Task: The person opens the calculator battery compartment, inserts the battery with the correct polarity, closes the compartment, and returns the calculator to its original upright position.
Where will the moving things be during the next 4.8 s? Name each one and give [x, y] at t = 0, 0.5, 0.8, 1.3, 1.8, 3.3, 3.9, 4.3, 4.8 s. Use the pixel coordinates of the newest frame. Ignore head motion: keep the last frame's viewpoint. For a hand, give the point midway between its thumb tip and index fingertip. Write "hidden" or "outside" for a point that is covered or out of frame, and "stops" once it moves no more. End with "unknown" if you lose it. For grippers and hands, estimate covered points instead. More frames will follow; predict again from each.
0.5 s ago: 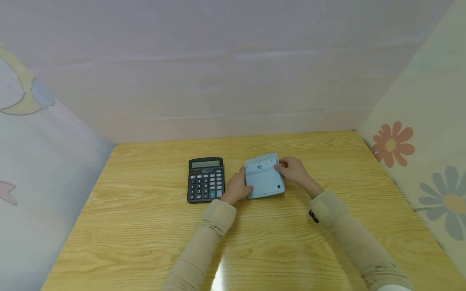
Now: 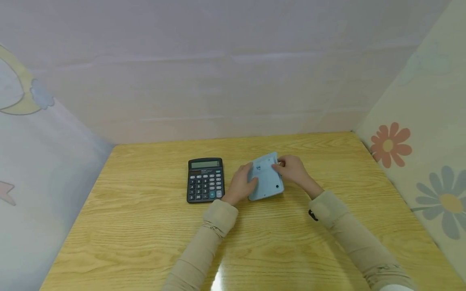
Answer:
light blue calculator: [265, 176] [266, 177] [264, 177] [258, 175] [256, 175] [251, 175] stops
left hand: [259, 170] [263, 167] [261, 166] [255, 164] [255, 164] [250, 162] [252, 163] [249, 164] [246, 164]
right hand: [279, 165] [277, 167] [271, 166] [266, 159] [263, 161] [255, 171] [260, 172] stops

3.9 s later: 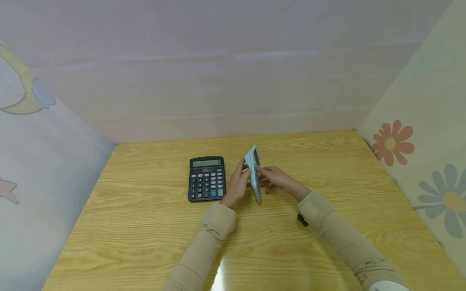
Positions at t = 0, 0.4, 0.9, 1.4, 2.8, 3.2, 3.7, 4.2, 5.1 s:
left hand: [253, 162] [250, 163] [248, 163] [242, 165] [240, 169] [242, 171] [241, 172] [240, 175] [244, 180]
right hand: [261, 170] [261, 172] [261, 174] [261, 174] [262, 176] [269, 174] [270, 175] [269, 173] [273, 168]

